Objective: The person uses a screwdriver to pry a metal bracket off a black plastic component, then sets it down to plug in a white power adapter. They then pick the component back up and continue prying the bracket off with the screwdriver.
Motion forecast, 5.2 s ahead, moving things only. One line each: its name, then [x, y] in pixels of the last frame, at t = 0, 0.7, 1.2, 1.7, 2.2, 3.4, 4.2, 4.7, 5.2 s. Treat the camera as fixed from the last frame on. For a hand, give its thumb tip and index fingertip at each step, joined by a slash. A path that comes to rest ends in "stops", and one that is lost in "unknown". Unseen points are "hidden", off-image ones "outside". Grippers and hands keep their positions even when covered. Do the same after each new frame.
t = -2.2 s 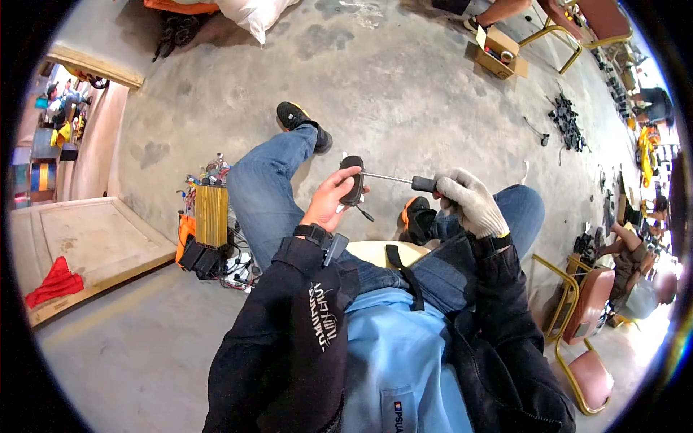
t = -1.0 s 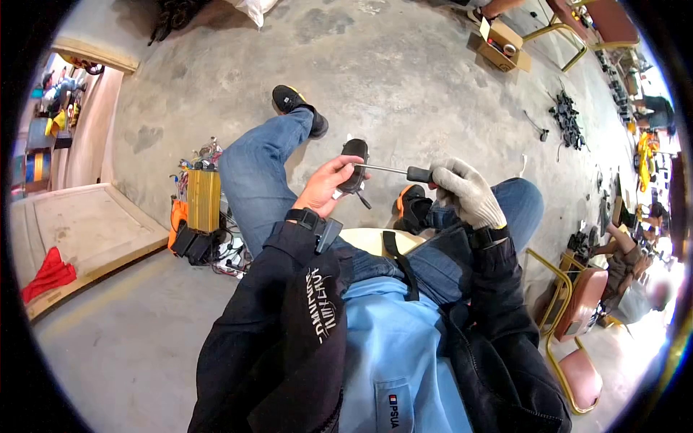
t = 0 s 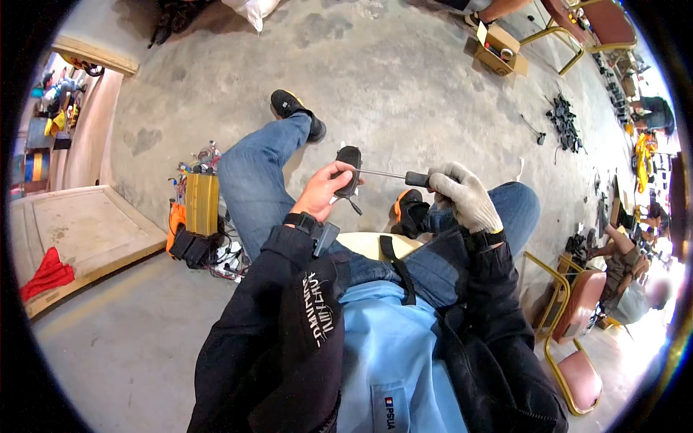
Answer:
screwdriver with black and red handle: [410, 178] [411, 179] [411, 175] [414, 174] [414, 176] [401, 190] [399, 191] stops
left hand: [350, 170]/[354, 166] [351, 172]/[355, 174] [353, 176]/[356, 179] [353, 174]/[358, 174] [345, 179]/[344, 155] [343, 185]/[344, 159] stops
right hand: [436, 175]/[433, 175] [435, 180]/[433, 173] [437, 172]/[439, 162] [440, 174]/[441, 164] [441, 174]/[444, 160] [425, 185]/[428, 170] [422, 189]/[425, 173] stops

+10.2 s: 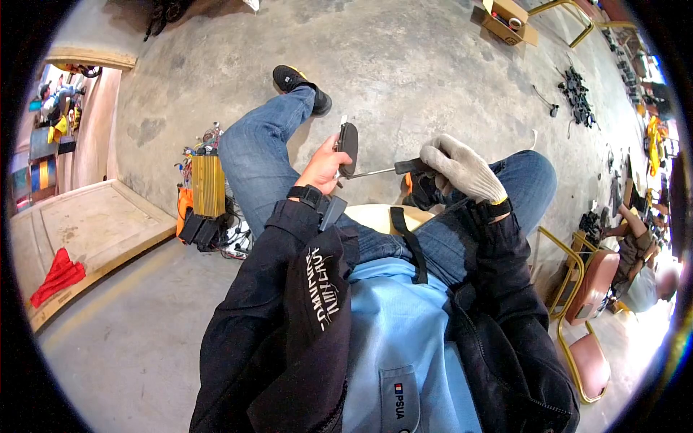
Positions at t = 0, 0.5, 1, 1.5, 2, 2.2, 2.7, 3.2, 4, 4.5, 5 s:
black oval plastic component: [349, 148] [348, 147] [347, 145] [343, 135] [343, 135] [343, 134] [249, 101] [276, 118] [305, 107] [309, 105] [314, 108]
screwdriver with black and red handle: [402, 167] [402, 168] [401, 166] [410, 153] [411, 154] [410, 155] [403, 156] [383, 121] [368, 112] [372, 112] [392, 100]
left hand: [350, 157]/[351, 133] [350, 157]/[352, 133] [347, 154]/[349, 133] [338, 144]/[346, 118] [328, 126]/[347, 117] [327, 125]/[346, 116] [244, 108]/[252, 83] [269, 125]/[275, 102] [303, 116]/[305, 98] [309, 111]/[308, 97] [310, 116]/[313, 93]
right hand: [425, 156]/[430, 153] [427, 159]/[429, 158] [426, 158]/[428, 161] [434, 142]/[435, 148] [433, 145]/[435, 151] [432, 146]/[435, 152] [423, 145]/[427, 150] [401, 118]/[405, 115] [372, 108]/[379, 110] [376, 108]/[382, 111] [408, 97]/[405, 96]

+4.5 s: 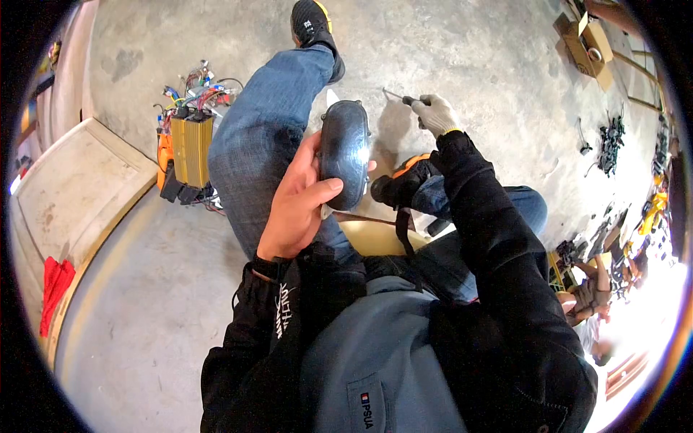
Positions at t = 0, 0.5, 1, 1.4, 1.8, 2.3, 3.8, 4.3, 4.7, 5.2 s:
black oval plastic component: [344, 155] [350, 158] [357, 179] [353, 172] [349, 167] [348, 165] [379, 183] stops
screwdriver with black and red handle: [407, 100] [447, 128] [467, 217] [462, 222] [465, 220] [469, 220] [458, 236] stops
left hand: [345, 182]/[342, 126] [344, 181]/[351, 123] [355, 189]/[368, 142] [351, 179]/[368, 152] [349, 172]/[364, 149] [348, 167]/[362, 147] [390, 187]/[393, 178] [391, 188]/[393, 181] [389, 183]/[391, 180] [388, 183]/[389, 180]
right hand: [415, 100]/[419, 99] [469, 138]/[463, 127] [488, 234]/[482, 215] [484, 237]/[478, 217] [487, 234]/[480, 217] [492, 233]/[484, 218] [486, 251]/[478, 231] [482, 253]/[474, 232] stops

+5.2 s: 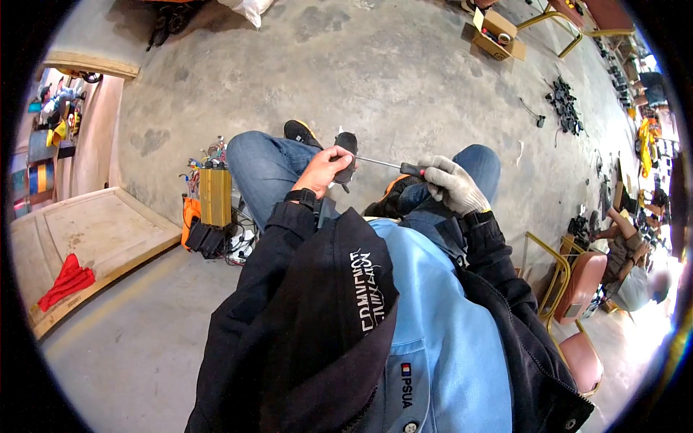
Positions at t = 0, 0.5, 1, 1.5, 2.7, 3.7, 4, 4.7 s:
screwdriver with black and red handle: [405, 168] [405, 169] [405, 159] [399, 149] [391, 157] [374, 158] [368, 160] [367, 156]
left hand: [350, 154]/[352, 156] [352, 156]/[353, 157] [351, 155]/[354, 158] [352, 155]/[354, 157] [347, 156]/[353, 139] stops
right hand: [428, 170]/[420, 164] [429, 170]/[421, 165] [428, 159]/[429, 145] [421, 148]/[426, 128] [406, 157]/[410, 135] [388, 161]/[385, 141] [380, 158]/[376, 138] [382, 153]/[379, 125]

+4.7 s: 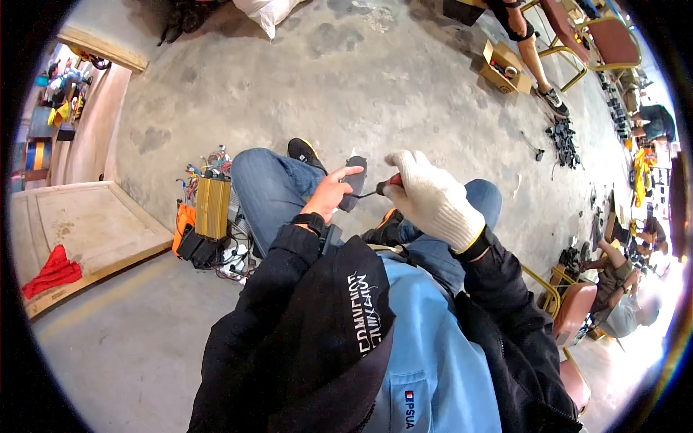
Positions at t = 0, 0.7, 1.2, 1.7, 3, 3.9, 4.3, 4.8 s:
left hand: [349, 189]/[362, 168] [348, 188]/[361, 166] [346, 187]/[360, 166] [346, 187]/[361, 167] [346, 187]/[359, 166] [346, 177]/[359, 163] [349, 173]/[361, 163] [353, 174]/[363, 164]

